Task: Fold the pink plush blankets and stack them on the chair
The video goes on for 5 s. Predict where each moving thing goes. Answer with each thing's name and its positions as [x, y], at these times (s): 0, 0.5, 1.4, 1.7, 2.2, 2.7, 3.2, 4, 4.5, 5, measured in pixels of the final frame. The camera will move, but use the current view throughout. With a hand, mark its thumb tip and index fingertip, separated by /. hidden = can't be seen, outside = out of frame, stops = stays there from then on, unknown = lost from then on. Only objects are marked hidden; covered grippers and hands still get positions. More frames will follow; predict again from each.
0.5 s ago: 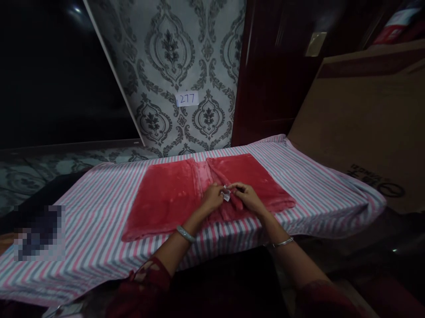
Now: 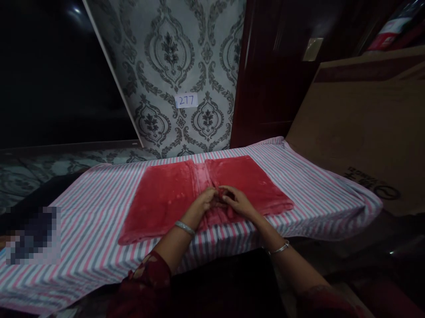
pink plush blanket: [203, 194] [204, 194] [209, 194] [213, 198] [211, 195] [211, 195] [211, 195] [207, 192] [215, 194] hidden
left hand: [225, 195]/[228, 194] [213, 187]/[214, 178] [224, 175]/[216, 166] [213, 174]/[211, 169] [178, 202]/[176, 186] [163, 220]/[156, 203] [163, 226]/[157, 206] [145, 197]/[145, 191] [162, 178]/[165, 172] [186, 181]/[186, 179]
right hand: [223, 196]/[218, 187] [223, 196]/[215, 193] [215, 210]/[213, 197] [217, 211]/[215, 198] [213, 202]/[209, 196] [175, 174]/[176, 167] [182, 177]/[184, 171] [174, 188]/[178, 178] [161, 160]/[163, 163] unknown

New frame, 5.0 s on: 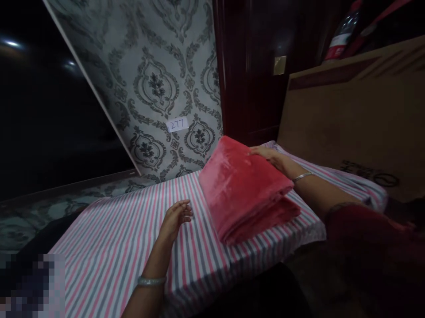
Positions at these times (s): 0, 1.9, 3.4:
pink plush blanket: hidden [210, 200] [191, 219]

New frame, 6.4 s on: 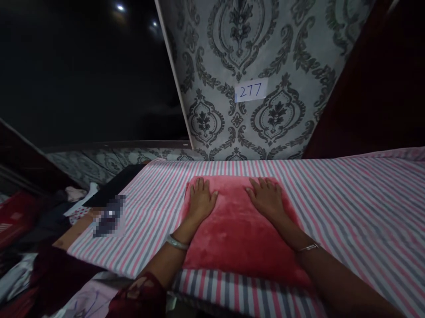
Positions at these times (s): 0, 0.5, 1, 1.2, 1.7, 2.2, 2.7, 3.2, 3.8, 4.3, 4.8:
pink plush blanket: [238, 225] [237, 223] [235, 220] [232, 219] [233, 218] [237, 224] [238, 226] [239, 229] [240, 226] [240, 232] [239, 230]
left hand: [215, 192]/[208, 182] [201, 175]/[197, 175] [192, 177]/[189, 179] [196, 180]/[190, 179] [191, 207]/[191, 196] [186, 236]/[178, 216] [180, 237]/[181, 223] [182, 253]/[179, 243] [176, 249]/[174, 246] [174, 258]/[175, 233] [176, 240]/[173, 232]
right hand: [248, 188]/[251, 180] [249, 188]/[252, 179] [249, 188]/[251, 179] [250, 188]/[252, 179] [250, 188]/[252, 179] [302, 228]/[299, 212] [314, 254]/[307, 230] [333, 297]/[317, 260] [324, 280]/[318, 271] [338, 289]/[321, 247] [322, 268]/[317, 239]

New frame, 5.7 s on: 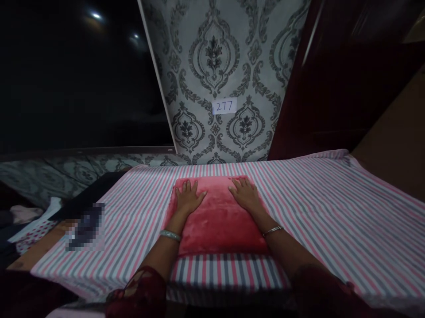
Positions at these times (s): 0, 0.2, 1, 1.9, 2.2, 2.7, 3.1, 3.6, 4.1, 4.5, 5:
pink plush blanket: [218, 214] [218, 214] [218, 214] [218, 214] [218, 214] [218, 214] [218, 214] [212, 218] [231, 167] [239, 200] [222, 232]
left hand: [204, 192]/[195, 183] [203, 192]/[195, 182] [201, 191]/[197, 182] [199, 192]/[190, 184] [202, 225]/[195, 205] [195, 230]/[192, 211] [199, 254]/[204, 226] [252, 226]/[253, 215] [235, 124]/[233, 121] [191, 154]/[190, 152] [168, 206]/[170, 206]
right hand: [230, 188]/[233, 181] [230, 188]/[233, 181] [210, 194]/[207, 185] [224, 192]/[224, 182] [230, 226]/[227, 207] [244, 235]/[237, 216] [272, 248]/[261, 223] [270, 233]/[264, 213] [258, 228]/[240, 242] [297, 226]/[262, 209] [265, 235]/[251, 225]

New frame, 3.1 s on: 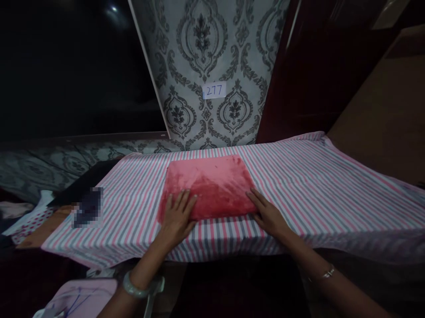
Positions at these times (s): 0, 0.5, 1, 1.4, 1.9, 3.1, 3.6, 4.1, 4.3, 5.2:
pink plush blanket: [207, 187] [205, 189] [219, 141] [226, 169] [214, 200] [207, 187] stops
left hand: [194, 220]/[198, 198] [238, 194]/[239, 186] [221, 102]/[219, 99] [183, 132]/[182, 131] [165, 184]/[166, 184] [167, 199]/[164, 202] [187, 176]/[183, 167] [200, 170]/[193, 163] [200, 169]/[193, 163] [186, 190]/[182, 179]
right hand: [255, 211]/[247, 192] [252, 197]/[248, 182] [243, 194]/[228, 207] [271, 185]/[246, 178] [248, 198]/[237, 194] [241, 192]/[241, 180] [225, 170]/[226, 157] [220, 166]/[220, 161] [219, 166]/[220, 161] [228, 191]/[230, 178]

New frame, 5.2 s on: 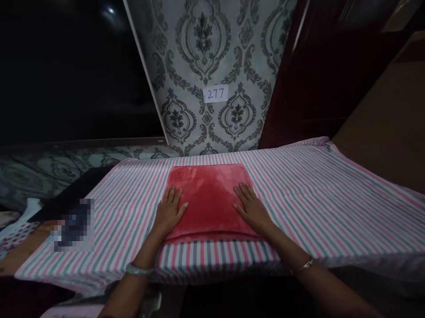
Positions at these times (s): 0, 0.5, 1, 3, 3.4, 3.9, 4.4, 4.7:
pink plush blanket: [210, 201] [210, 201] [210, 203] [214, 209] stops
left hand: [186, 203]/[181, 190] [174, 203]/[167, 191] [165, 209]/[162, 201] [183, 214]/[181, 204] [197, 177]/[191, 173] [194, 176]/[189, 172] [194, 175]/[189, 170] [209, 216]/[205, 193]
right hand: [233, 204]/[233, 189] [246, 202]/[249, 188] [251, 205]/[255, 189] [247, 205]/[241, 198] [225, 174]/[227, 169] [226, 176]/[226, 172] [226, 177]/[227, 170] [225, 213]/[225, 194]

